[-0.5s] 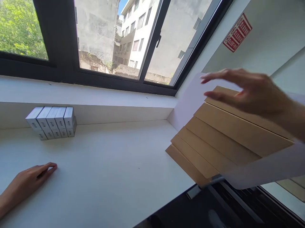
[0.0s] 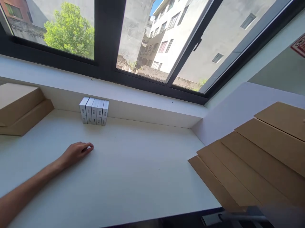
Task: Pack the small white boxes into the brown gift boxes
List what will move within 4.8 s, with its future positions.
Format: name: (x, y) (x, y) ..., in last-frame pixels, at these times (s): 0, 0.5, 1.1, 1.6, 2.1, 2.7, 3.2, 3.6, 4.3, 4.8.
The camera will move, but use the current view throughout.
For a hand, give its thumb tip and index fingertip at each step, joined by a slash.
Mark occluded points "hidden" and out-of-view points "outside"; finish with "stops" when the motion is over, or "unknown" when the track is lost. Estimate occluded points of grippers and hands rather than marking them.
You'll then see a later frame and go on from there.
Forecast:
brown gift box: (214, 137) (159, 133) (120, 160) (120, 175) (128, 160) (127, 157) (127, 157) (126, 157) (124, 159) (124, 160)
small white box: (105, 109) (105, 109) (105, 109) (105, 109) (105, 109) (105, 109) (111, 104) (122, 161) (92, 162) (92, 162)
left hand: (92, 148)/(93, 149) (90, 143)/(91, 144) (87, 151)/(88, 155) (97, 160)/(98, 158) (102, 146)/(106, 141) (106, 131)/(110, 130) stops

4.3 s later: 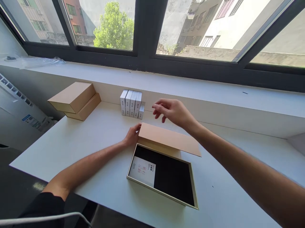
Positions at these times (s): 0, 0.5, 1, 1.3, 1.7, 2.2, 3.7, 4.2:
brown gift box: (163, 165) (164, 166) (163, 165) (160, 156) (161, 161) (161, 167) (157, 162) (160, 168)
small white box: (142, 112) (143, 114) (165, 111) (146, 170) (141, 171) (139, 173) stops
small white box: (138, 101) (138, 101) (138, 101) (138, 101) (138, 101) (138, 101) (167, 188) (158, 190)
right hand: (150, 110)/(149, 111) (139, 109)/(143, 107) (170, 118)/(168, 107) (153, 188)/(147, 168) (153, 176)/(147, 163) (145, 119)/(145, 124) (180, 218)/(171, 201) (158, 143)/(157, 147)

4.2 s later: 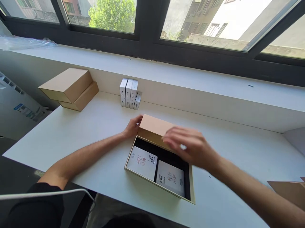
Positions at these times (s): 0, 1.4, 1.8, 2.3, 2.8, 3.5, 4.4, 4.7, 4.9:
brown gift box: (161, 158) (159, 154) (160, 153) (160, 154) (155, 158) stops
small white box: (142, 163) (142, 163) (142, 163) (142, 163) (142, 163) (141, 159) (133, 165) stops
small white box: (138, 101) (166, 184) (172, 176) (172, 180) (161, 181) (162, 189) (162, 193) stops
right hand: (162, 135)/(160, 139) (162, 150)/(166, 160) (181, 208)/(158, 171) (185, 187)/(157, 169) (164, 196)/(150, 166) (152, 174)/(150, 167) (150, 173)/(145, 172) (148, 175)/(143, 174) (148, 173)/(142, 173)

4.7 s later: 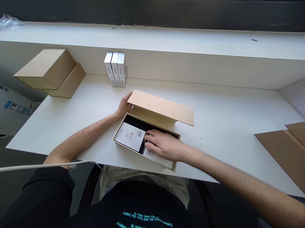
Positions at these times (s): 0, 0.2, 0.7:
left hand: (137, 99)/(138, 95) (137, 99)/(138, 96) (115, 104)/(128, 115)
right hand: (145, 143)/(141, 144) (145, 142)/(140, 143) (232, 138)/(215, 141)

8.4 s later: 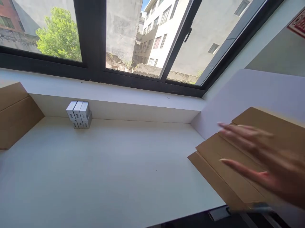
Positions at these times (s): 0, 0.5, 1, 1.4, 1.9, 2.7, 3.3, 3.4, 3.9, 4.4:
brown gift box: (272, 130) (197, 152) (139, 169) (101, 180) (108, 176) (106, 166) (108, 159) (108, 158) (108, 160) (109, 164)
small white box: (84, 110) (84, 110) (84, 110) (84, 110) (84, 110) (84, 110) (84, 110) (84, 104) (86, 104) (97, 128)

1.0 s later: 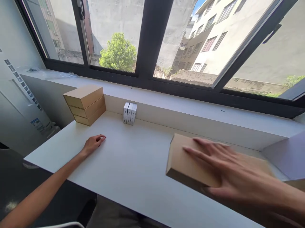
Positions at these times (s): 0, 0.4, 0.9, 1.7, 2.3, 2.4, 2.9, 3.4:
brown gift box: (196, 176) (156, 172) (160, 171) (150, 165) (154, 159) (153, 158) (153, 160) (153, 164)
small white box: (134, 110) (134, 110) (134, 110) (134, 110) (134, 110) (135, 109) (136, 109) (153, 129)
left hand: (105, 138)/(105, 139) (116, 157)/(116, 161) (135, 167)/(129, 164) (142, 135)/(140, 132) (142, 137)/(140, 136) stops

